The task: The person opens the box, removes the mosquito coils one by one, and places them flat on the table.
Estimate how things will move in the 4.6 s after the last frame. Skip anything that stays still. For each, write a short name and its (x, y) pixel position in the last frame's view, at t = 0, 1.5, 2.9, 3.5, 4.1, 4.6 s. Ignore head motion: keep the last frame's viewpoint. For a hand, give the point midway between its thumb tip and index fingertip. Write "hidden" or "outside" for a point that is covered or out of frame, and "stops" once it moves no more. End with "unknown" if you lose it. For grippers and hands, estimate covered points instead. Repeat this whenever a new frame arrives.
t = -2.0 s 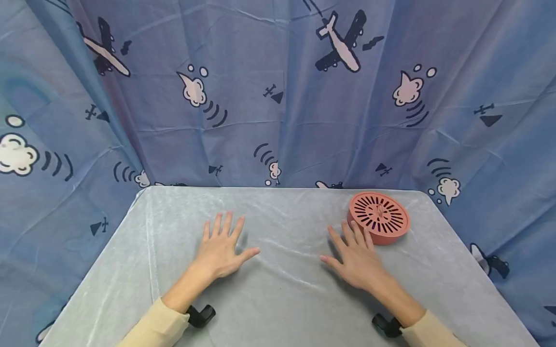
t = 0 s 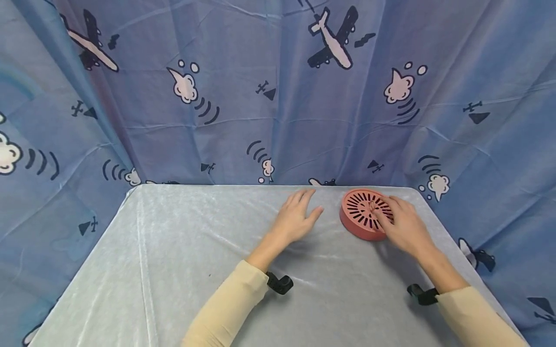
round salmon-pink box base: (367, 220) (370, 219) (350, 220) (327, 218) (303, 221) (286, 232)
pink slotted round lid: (369, 211) (371, 211) (351, 212) (328, 210) (303, 214) (285, 225)
left hand: (328, 197) (357, 205) (339, 207) (317, 207) (291, 212) (273, 223)
right hand: (387, 203) (393, 207) (376, 209) (357, 207) (334, 210) (317, 221)

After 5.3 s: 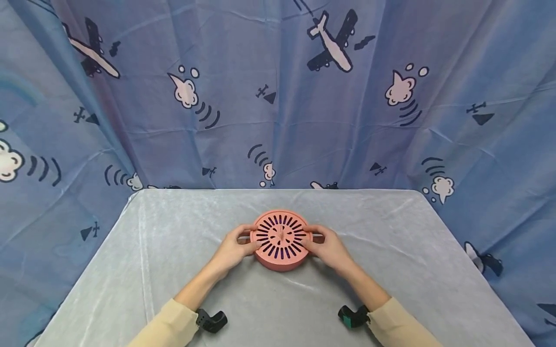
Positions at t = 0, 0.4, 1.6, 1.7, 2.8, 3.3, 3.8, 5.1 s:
pink slotted round lid: (281, 237) (282, 237) (279, 237) (279, 237) (280, 235) (299, 234) (320, 231) (327, 207)
right hand: (311, 234) (317, 231) (287, 226) (285, 227) (286, 227) (304, 225) (324, 222) (335, 197)

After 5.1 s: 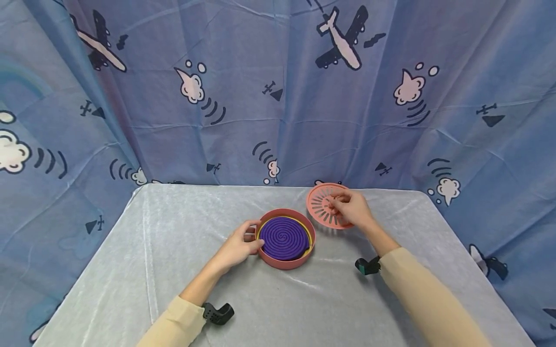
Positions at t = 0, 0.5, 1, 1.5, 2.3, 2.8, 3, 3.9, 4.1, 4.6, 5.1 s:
right hand: (340, 197) (337, 201) (339, 203) (335, 200) (303, 210) (289, 217) (286, 218) (288, 216) (289, 215) (289, 220) (293, 218)

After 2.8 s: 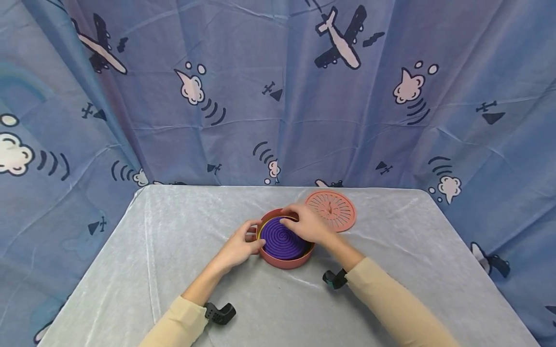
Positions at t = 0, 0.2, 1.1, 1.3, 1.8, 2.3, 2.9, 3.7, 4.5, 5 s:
purple mosquito coil: (285, 238) (285, 238) (287, 237) (287, 237) (287, 237) (288, 237) (304, 228) (353, 228) (379, 229) (378, 231)
right hand: (290, 217) (287, 218) (288, 216) (290, 215) (290, 220) (294, 218) (309, 208) (360, 209) (389, 211) (391, 215)

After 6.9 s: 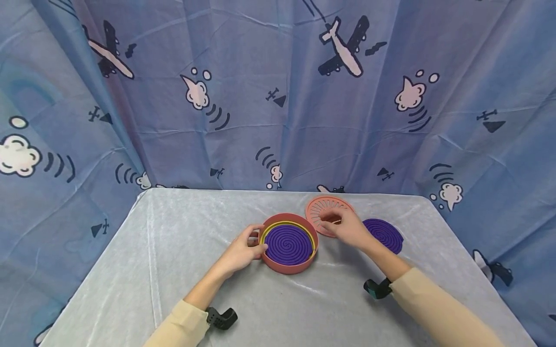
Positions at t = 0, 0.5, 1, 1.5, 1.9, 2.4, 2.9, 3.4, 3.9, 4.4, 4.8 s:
purple mosquito coil: (288, 245) (288, 245) (288, 245) (289, 245) (289, 245) (289, 243) (290, 243) (290, 242) (292, 236) (307, 230) (332, 232)
right hand: (330, 219) (308, 221) (295, 222) (290, 223) (290, 226) (290, 221) (291, 224) (291, 227) (297, 217) (312, 212) (337, 212)

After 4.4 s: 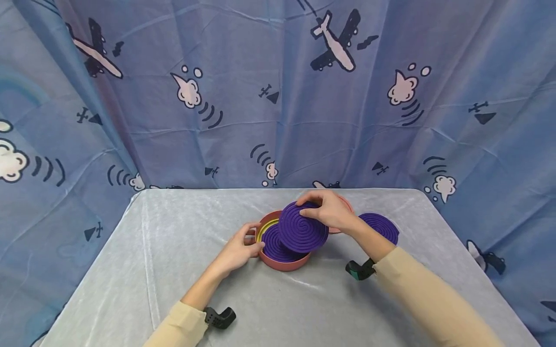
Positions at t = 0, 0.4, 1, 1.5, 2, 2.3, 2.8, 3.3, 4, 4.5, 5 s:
purple mosquito coil: (303, 227) (327, 228) (369, 229) (400, 234) (421, 241) (427, 248) (427, 254) stops
right hand: (307, 209) (332, 208) (375, 211) (408, 215) (430, 222) (437, 230) (437, 239) (441, 236) (393, 230) (362, 230) (333, 230)

